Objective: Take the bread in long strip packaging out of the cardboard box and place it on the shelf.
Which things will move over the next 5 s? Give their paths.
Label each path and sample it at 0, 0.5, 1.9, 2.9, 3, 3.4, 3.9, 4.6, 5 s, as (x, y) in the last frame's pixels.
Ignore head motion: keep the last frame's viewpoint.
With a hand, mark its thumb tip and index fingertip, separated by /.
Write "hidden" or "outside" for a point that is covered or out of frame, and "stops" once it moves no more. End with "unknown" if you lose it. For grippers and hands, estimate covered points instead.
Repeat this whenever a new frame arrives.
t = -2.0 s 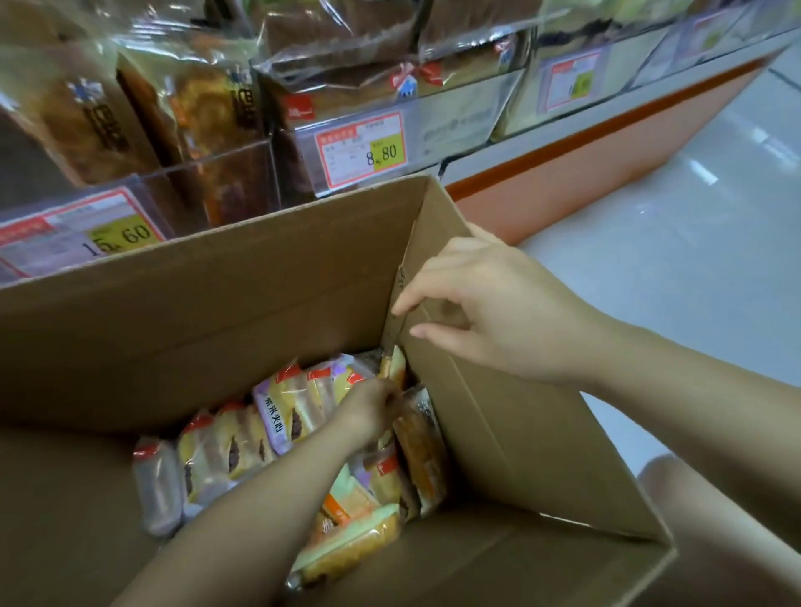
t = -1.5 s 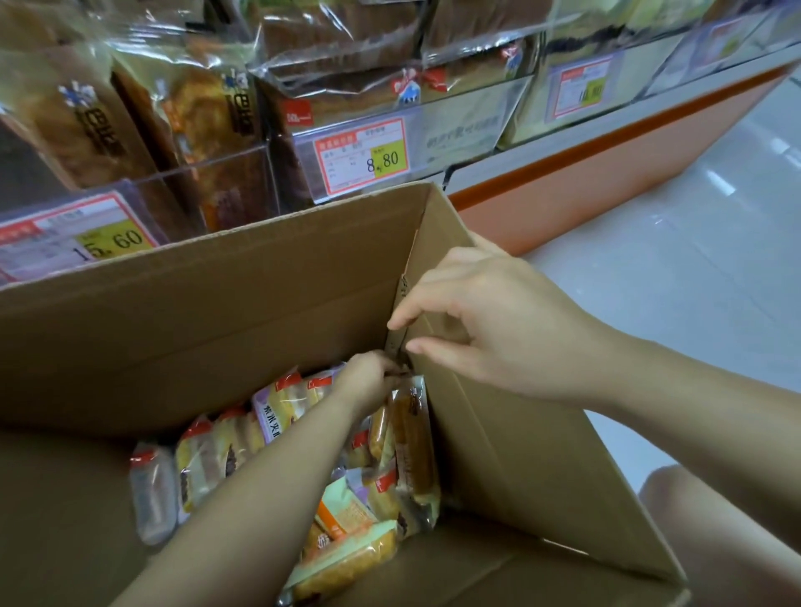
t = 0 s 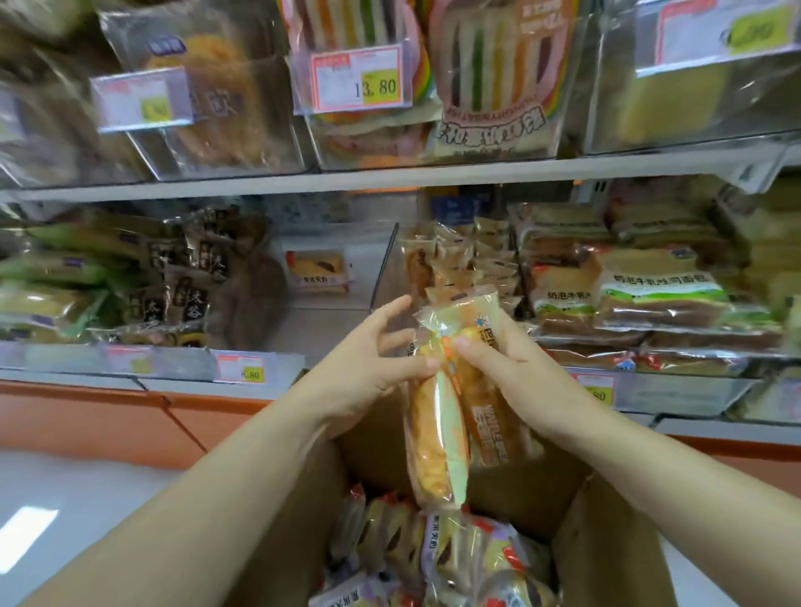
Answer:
long strip waffle bread pack: (491, 388) (380, 242) (390, 274) (338, 293) (338, 293) (338, 293) hidden hidden hidden
long strip waffle bread pack: (437, 428) (341, 318) (335, 325) (375, 253) (383, 249) (403, 249) (414, 293) stops
left hand: (450, 371)/(425, 296) (331, 283)/(300, 232) (338, 289)/(288, 240) (357, 296)/(352, 259) (363, 309)/(368, 278) (367, 320)/(378, 295) (368, 318)/(380, 292) (332, 394)/(348, 380) (350, 503)/(366, 471)
right hand: (443, 336)/(439, 315) (382, 243)/(384, 219) (419, 234)/(411, 244) (364, 233)/(365, 196) (374, 229)/(377, 194) (398, 240)/(395, 210) (404, 282)/(403, 262) (374, 409)/(371, 398) (432, 606)/(415, 560)

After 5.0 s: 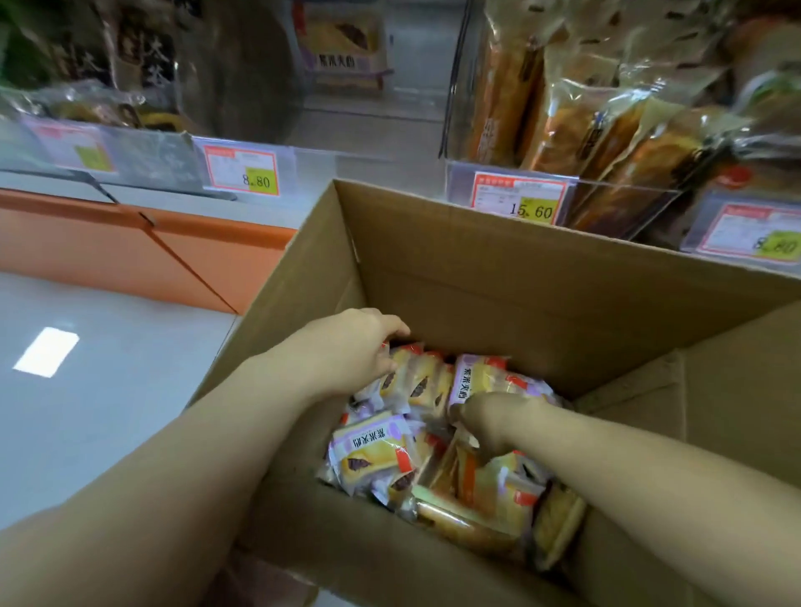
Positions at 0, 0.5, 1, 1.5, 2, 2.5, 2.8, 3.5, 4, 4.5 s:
long strip waffle bread pack: (476, 476) (473, 466) (416, 308) (390, 307) (410, 250) outside outside outside outside outside
long strip waffle bread pack: (444, 468) (444, 468) (444, 468) (458, 465) (444, 380) outside outside (510, 37) hidden hidden
left hand: (398, 356)/(415, 323) (410, 354)/(424, 319) (430, 332)/(437, 288) (409, 321)/(404, 289) (436, 275)/(429, 229) outside outside outside (531, 70)/outside (530, 77)/outside
right hand: (473, 456)/(452, 412) (472, 453)/(462, 434) (439, 311)/(448, 282) (471, 447)/(462, 433) (475, 351)/(471, 347) outside outside outside outside outside

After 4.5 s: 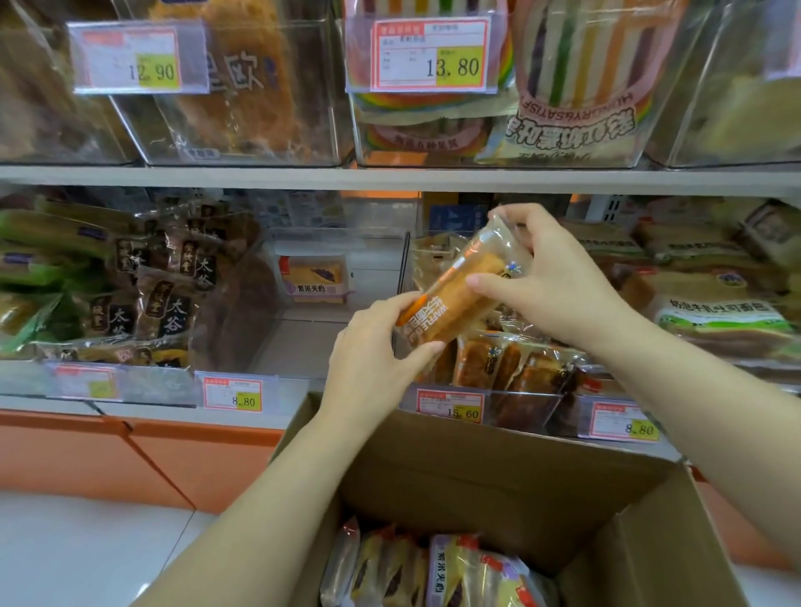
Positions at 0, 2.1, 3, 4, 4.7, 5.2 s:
long strip waffle bread pack: hidden outside (432, 300) (431, 353) stops
left hand: (440, 341)/(420, 285) (351, 536)/(364, 535) (436, 302)/(440, 236) (450, 484)/(460, 466) outside outside
right hand: (463, 277)/(482, 207) outside (445, 277)/(439, 248) (491, 474)/(480, 461) unknown

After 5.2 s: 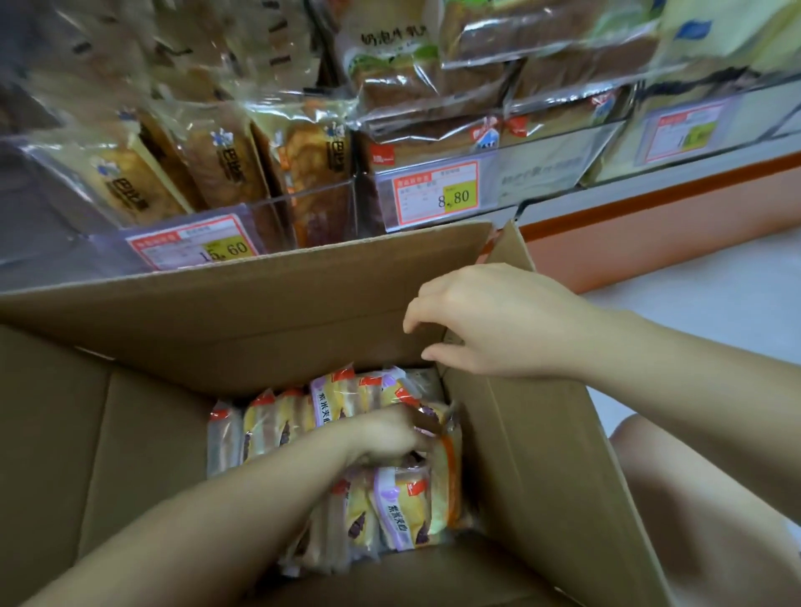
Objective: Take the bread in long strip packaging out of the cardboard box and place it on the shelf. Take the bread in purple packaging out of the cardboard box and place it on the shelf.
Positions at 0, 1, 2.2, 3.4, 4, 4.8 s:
long strip waffle bread pack: (446, 473) (219, 307) (142, 86) (172, 163) (202, 169) (202, 169)
pair of purple bread packs: (343, 398) (343, 398) (343, 398) (343, 398) (343, 398) (334, 413)
left hand: (433, 447)/(438, 440) (199, 181)/(259, 196) (121, 71)/outside (140, 198)/(95, 87) (71, 395)/(71, 353) (70, 412)/(76, 382)
right hand: (424, 353)/(410, 335) (267, 311)/(219, 233) (195, 108)/outside (240, 216)/(185, 139) (306, 396)/(302, 370) (310, 405)/(339, 387)

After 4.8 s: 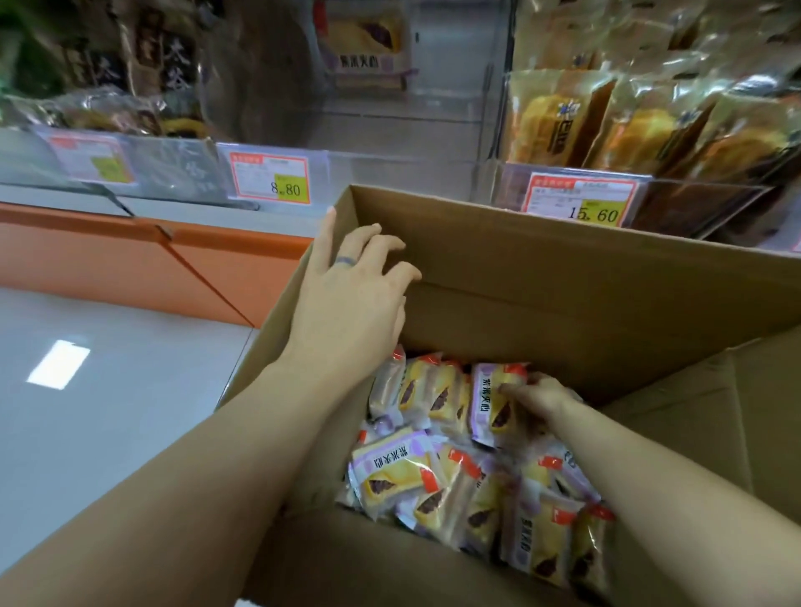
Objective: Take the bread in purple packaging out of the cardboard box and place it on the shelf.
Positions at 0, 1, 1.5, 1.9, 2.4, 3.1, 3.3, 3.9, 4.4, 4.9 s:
pair of purple bread packs: (503, 404) (461, 302) (427, 316) (443, 310) (423, 290) (295, 194) (245, 148) (247, 74) (267, 19) (357, 55)
open cardboard box: (519, 426) (519, 426) (527, 404) (543, 427) (493, 423) (356, 290) stops
left hand: (389, 295)/(399, 274) (338, 321)/(349, 297) (345, 335)/(354, 301) (348, 365)/(355, 341) (263, 362)/(273, 334) (150, 181)/(172, 112) (135, 175)/(129, 97) (186, 116)/(186, 20) outside (255, 35)/outside
right hand: (493, 386)/(517, 384) (449, 355)/(463, 309) (409, 352)/(444, 327) (423, 346)/(443, 304) (401, 327)/(421, 283) (259, 218)/(285, 184) (193, 180)/(227, 157) (172, 76)/(194, 66) outside (334, 47)/outside

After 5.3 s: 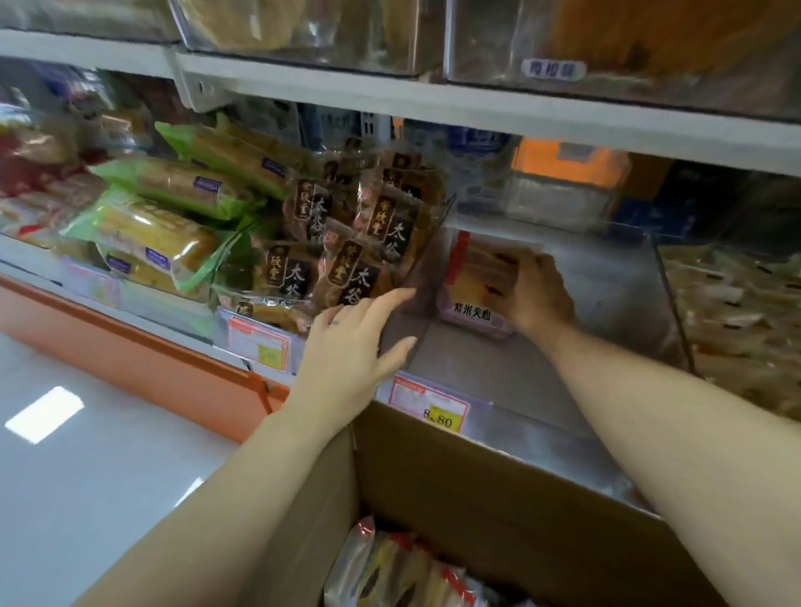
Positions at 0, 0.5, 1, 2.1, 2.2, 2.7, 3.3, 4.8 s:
purple bread pack: outside outside outside outside outside outside outside (412, 535)
left hand: (410, 334)/(405, 291) (409, 333)/(405, 294) (384, 370)/(391, 329) (319, 492)/(333, 468) (312, 491)/(326, 473) outside/(402, 527) (366, 599)/(369, 552) (439, 443)/(448, 424)
right hand: (477, 295)/(509, 255) (485, 305)/(498, 297) (483, 377)/(475, 346) outside outside (398, 593)/(380, 573) outside (482, 441)/(493, 447)

